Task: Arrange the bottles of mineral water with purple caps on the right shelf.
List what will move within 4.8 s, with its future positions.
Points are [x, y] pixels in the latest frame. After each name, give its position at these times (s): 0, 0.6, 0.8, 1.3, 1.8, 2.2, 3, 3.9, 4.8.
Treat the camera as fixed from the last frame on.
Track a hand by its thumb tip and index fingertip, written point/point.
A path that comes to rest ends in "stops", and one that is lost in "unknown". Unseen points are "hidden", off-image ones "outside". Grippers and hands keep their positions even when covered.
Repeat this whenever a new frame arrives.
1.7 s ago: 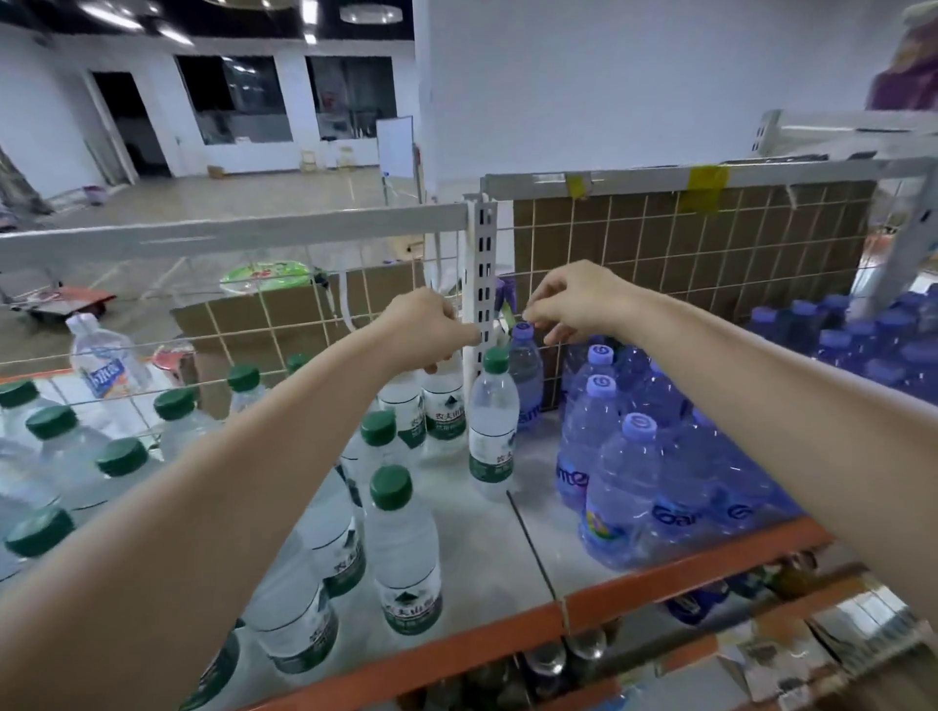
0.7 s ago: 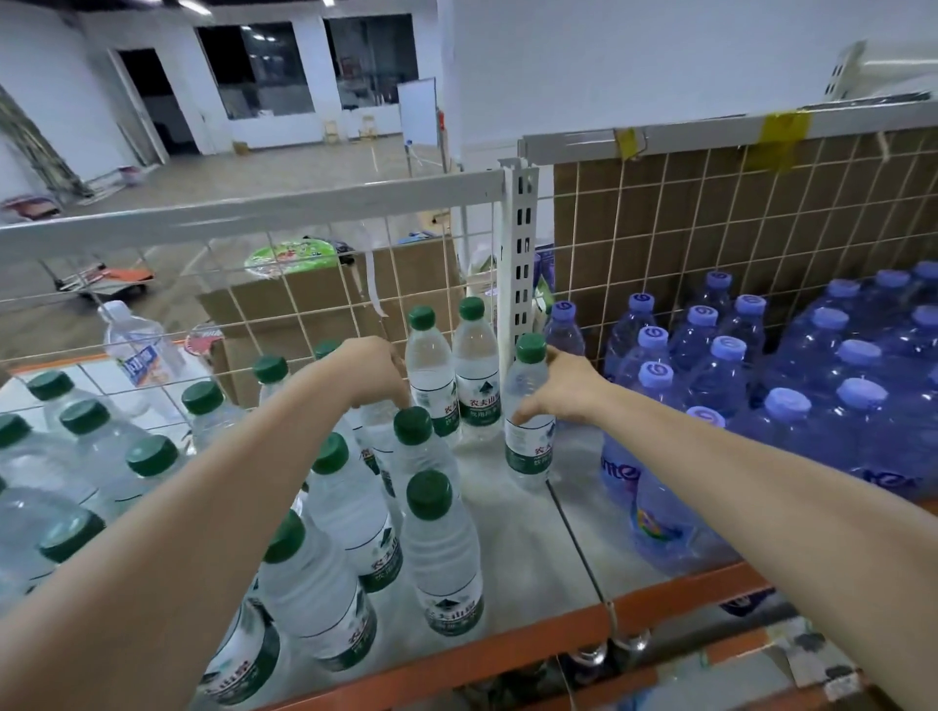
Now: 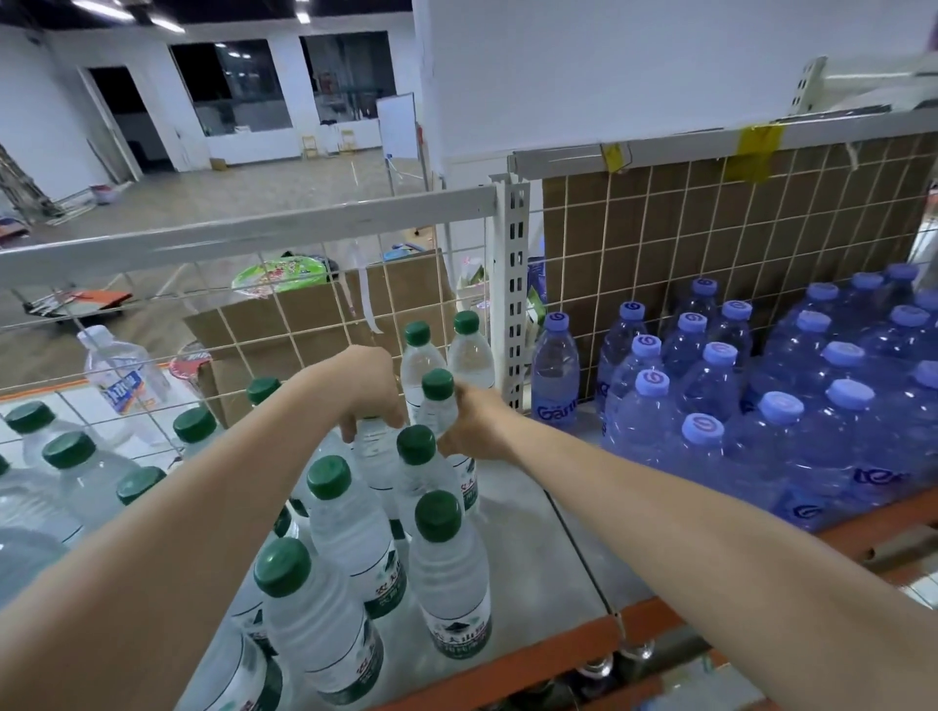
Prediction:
purple-capped water bottle: [554, 374] [554, 374] [554, 374] [554, 374] [591, 392] [568, 381] [566, 368] [589, 355] [640, 331]
purple-capped water bottle: [624, 344] [624, 344] [624, 344] [624, 344] [624, 344] [624, 344] [628, 340] [605, 337] [602, 337]
purple-capped water bottle: [702, 299] [702, 299] [702, 299] [702, 299] [702, 299] [702, 299] [702, 299] [702, 306] [659, 320]
left hand: [398, 422]/[384, 405] [421, 370]/[403, 371] [458, 342]/[442, 347] [621, 324]/[586, 341] [671, 320]/[647, 341] [611, 316]/[595, 319] [567, 322]/[560, 318] [582, 299]/[562, 301] [612, 317]/[599, 304]
right hand: [434, 447]/[436, 409] [463, 416]/[462, 383] [503, 375]/[502, 353] [663, 349]/[654, 336] [740, 327]/[723, 312] [708, 284]/[693, 277] [623, 322]/[608, 312] [675, 286]/[679, 279] [653, 298]/[644, 293]

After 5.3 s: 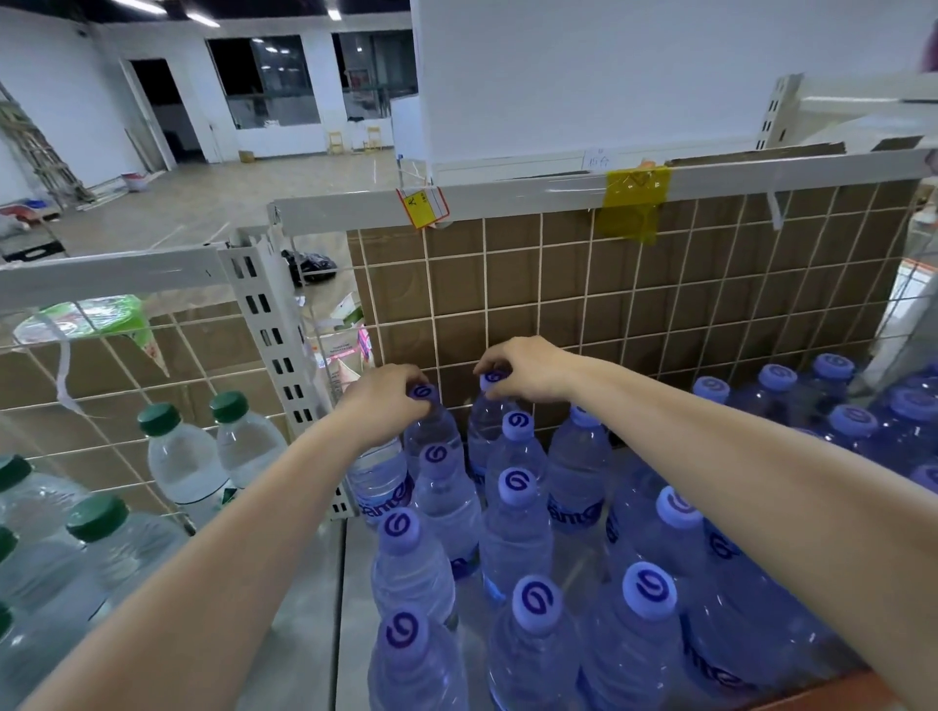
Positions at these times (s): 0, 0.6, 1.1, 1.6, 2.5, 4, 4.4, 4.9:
purple-capped water bottle: [491, 418] [494, 390] stops
purple-capped water bottle: [580, 469] [587, 472] [591, 430] [562, 432] [575, 431] stops
purple-capped water bottle: [517, 447] [517, 447] [530, 466] [533, 467] [547, 480] [618, 405] [620, 387] [620, 387]
purple-capped water bottle: [655, 472] [655, 472] [655, 472] [655, 472] [655, 472] [701, 440] [669, 407] [660, 407]
left hand: [431, 403]/[430, 387] [458, 387]/[452, 387] [537, 437]/[526, 410] [538, 443]/[519, 429] [559, 437]/[531, 427] [621, 367]/[597, 348] [629, 375]/[616, 376] [707, 419]/[667, 425]
right hand: [485, 393]/[475, 374] [570, 436]/[574, 415] [563, 394]/[573, 380] [538, 395]/[540, 375] [610, 414]/[602, 402] [693, 410]/[693, 397] [663, 363]/[654, 360] [656, 364]/[639, 342]

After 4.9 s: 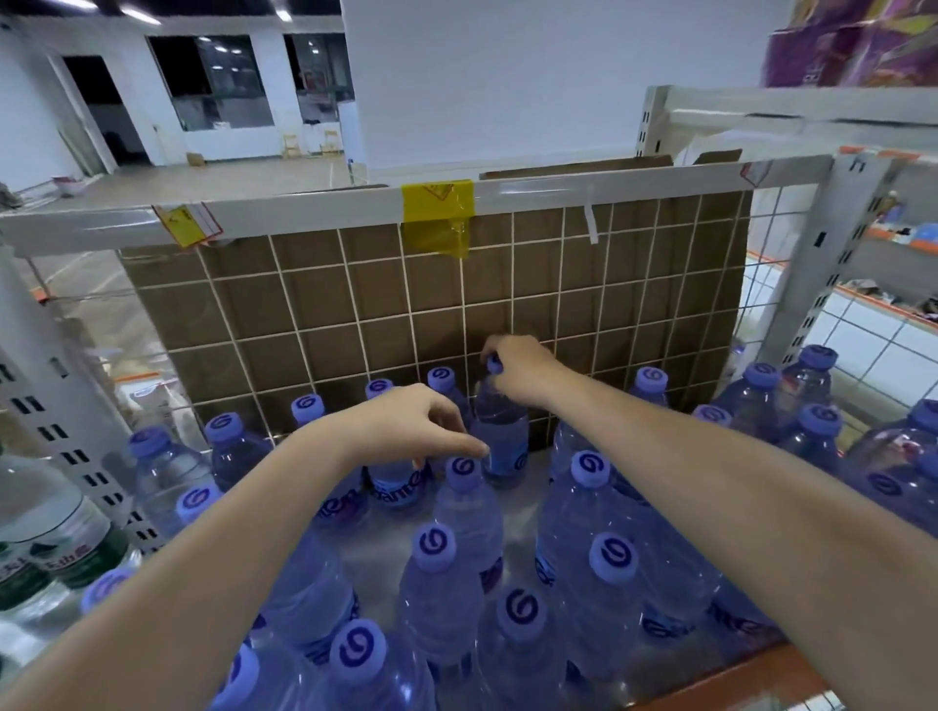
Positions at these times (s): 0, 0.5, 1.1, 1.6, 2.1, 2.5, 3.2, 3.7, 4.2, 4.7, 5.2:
purple-capped water bottle: [501, 425] [508, 406] [508, 406] [508, 406] [508, 406] [508, 406] hidden hidden hidden hidden hidden
purple-capped water bottle: [572, 447] [577, 444] [584, 402] [563, 407] [567, 417] stops
purple-capped water bottle: [649, 388] [649, 388] [649, 388] [649, 388] [676, 410] [659, 382] [741, 368] stops
purple-capped water bottle: [469, 516] [466, 524] [467, 532] [471, 528] [509, 497] [523, 462] [608, 413] [654, 394] [647, 380] [642, 400] [654, 387]
purple-capped water bottle: hidden hidden [709, 454] [709, 454] [709, 454] [709, 454] [709, 454] [775, 411] [742, 365] [715, 374] [704, 369]
left hand: [493, 445]/[469, 450] [503, 491]/[484, 472] [480, 485]/[463, 464] [486, 486]/[465, 455] [528, 451]/[505, 428] [549, 426]/[527, 410] [643, 379]/[624, 371] [691, 344]/[671, 345] [678, 327]/[660, 325] [671, 348]/[659, 340] [711, 334]/[687, 325]
right hand: [490, 381]/[480, 358] [563, 430]/[573, 406] [572, 377]/[566, 364] [557, 377]/[544, 361] [644, 400]/[645, 387] [619, 363]/[607, 345] [685, 353]/[680, 347] [764, 391]/[753, 373] [727, 335]/[737, 331] [704, 336]/[692, 326] [764, 344]/[760, 340]

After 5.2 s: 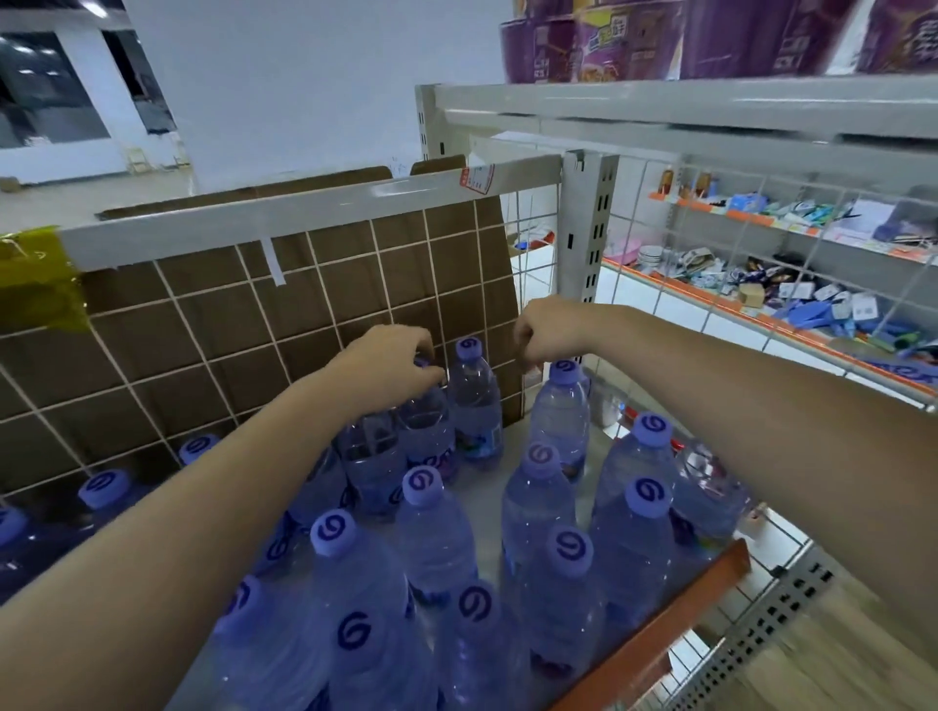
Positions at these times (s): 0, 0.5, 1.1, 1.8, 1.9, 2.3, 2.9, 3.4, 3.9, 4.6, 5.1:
purple-capped water bottle: [425, 425] [419, 392] [419, 392] [419, 392] [419, 392] [419, 392] [419, 392] hidden hidden hidden hidden
purple-capped water bottle: [558, 418] [559, 417] [522, 387] [519, 391] [505, 375] stops
purple-capped water bottle: [434, 535] [434, 545] [448, 491] [447, 501] [436, 505] [254, 482] outside outside outside outside outside
purple-capped water bottle: [536, 506] [536, 506] [536, 506] [536, 506] [536, 506] [503, 497] [160, 473] outside [21, 650] [66, 679] [66, 679]
left hand: [447, 368]/[432, 357] [464, 509]/[451, 472] [466, 440]/[448, 426] [461, 445]/[446, 431] [450, 443]/[436, 430] [254, 386]/[236, 389] outside outside outside outside outside
right hand: [516, 365]/[517, 358] [539, 388]/[557, 371] [509, 347]/[519, 331] [499, 372]/[525, 372] [486, 397]/[532, 396] [489, 470]/[492, 462] [45, 392]/[77, 369] outside outside outside outside

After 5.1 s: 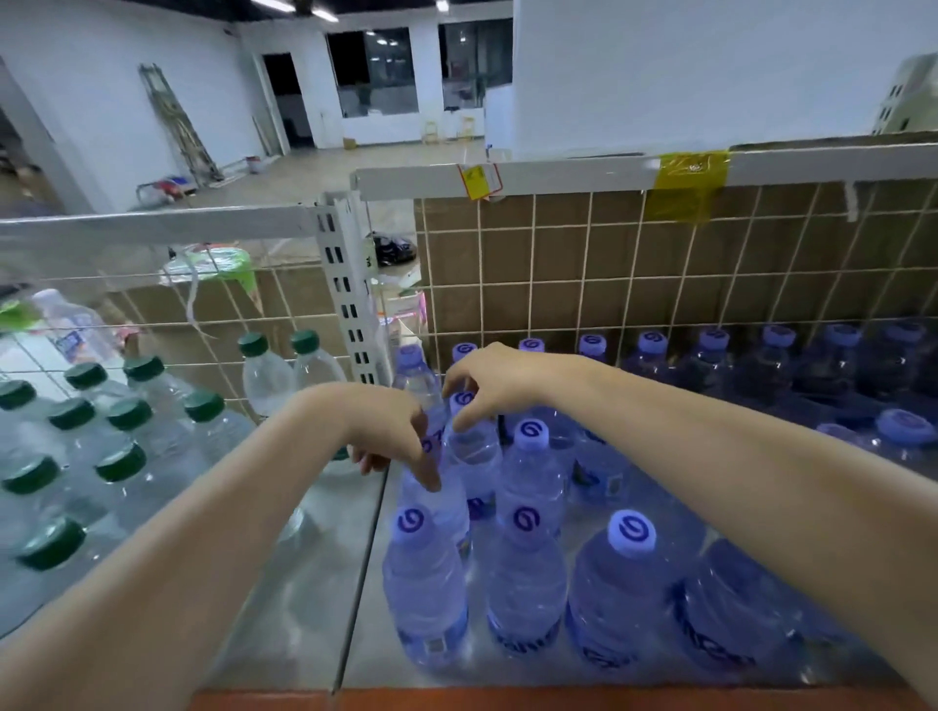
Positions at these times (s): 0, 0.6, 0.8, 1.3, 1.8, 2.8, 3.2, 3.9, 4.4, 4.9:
purple-capped water bottle: [438, 495] [415, 449] [415, 450] [419, 434] stops
purple-capped water bottle: [475, 457] [476, 447] [473, 447] [504, 417] stops
purple-capped water bottle: [531, 469] [531, 469] [531, 469] [531, 469] [531, 478] [675, 455] [670, 435] [664, 444] [666, 461] [666, 461]
purple-capped water bottle: [673, 513] [673, 513] [673, 513] [673, 513] [673, 513] [780, 430] [804, 413] [814, 417] outside outside
purple-capped water bottle: hidden hidden hidden hidden hidden [820, 475] [820, 475] [820, 475] [820, 475] [868, 478]
purple-capped water bottle: hidden hidden hidden hidden hidden [883, 461] [883, 461] [883, 461] [883, 461] [910, 462]
left hand: [446, 480]/[411, 463] [416, 415]/[419, 397] [411, 410]/[428, 388] [445, 374]/[441, 367] [550, 464]/[522, 437] [714, 393]/[691, 387] [699, 374]/[691, 374] [702, 395]/[699, 371] [836, 392]/[802, 377] [878, 455]/[847, 439]
right hand: [451, 429]/[448, 397] [465, 411]/[476, 402] [459, 405]/[470, 399] [480, 397]/[484, 382] [578, 439]/[601, 429] [750, 377]/[760, 381] [757, 377]/[762, 381] [732, 392]/[735, 382] [844, 384]/[883, 387] [893, 439]/[902, 417]

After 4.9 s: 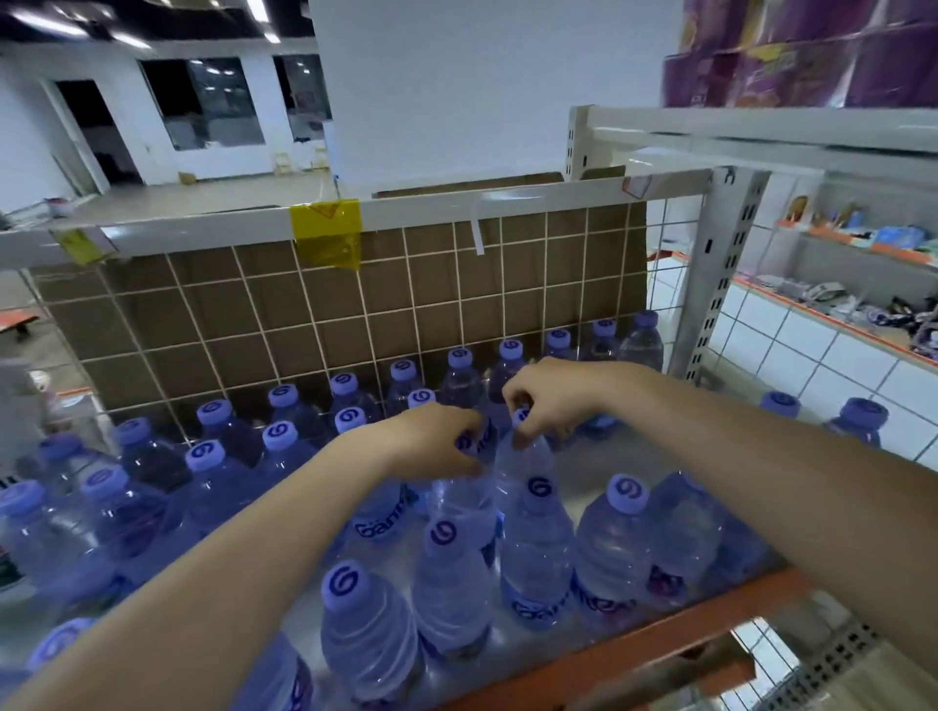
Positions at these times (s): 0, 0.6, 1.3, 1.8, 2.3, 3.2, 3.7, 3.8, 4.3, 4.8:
purple-capped water bottle: [462, 491] [506, 433] [518, 430] [525, 473] [525, 473] hidden hidden hidden hidden hidden
purple-capped water bottle: [522, 462] [538, 429] [540, 435] [543, 455] stops
purple-capped water bottle: [536, 554] [536, 554] [536, 554] [536, 554] [538, 560] [601, 475] [611, 412] [608, 416] [606, 420] [612, 431]
purple-capped water bottle: [614, 545] [614, 545] [614, 545] [614, 545] [613, 551] [640, 424] [649, 398] [646, 403] [646, 406] [662, 401]
left hand: [490, 463]/[475, 451] [502, 393]/[487, 391] [499, 402]/[490, 390] [553, 422]/[537, 420] [577, 521]/[545, 490] [599, 402]/[577, 398] [608, 358]/[591, 357] [603, 357]/[588, 355] [600, 368]/[588, 363] [627, 367]/[613, 341]
right hand: [513, 442]/[525, 420] [522, 395]/[533, 381] [528, 396]/[529, 376] [560, 407]/[572, 405] [585, 492]/[614, 481] [615, 367]/[645, 368] [646, 356]/[650, 355] [636, 359]/[641, 352] [634, 367]/[630, 352] [687, 366]/[697, 366]

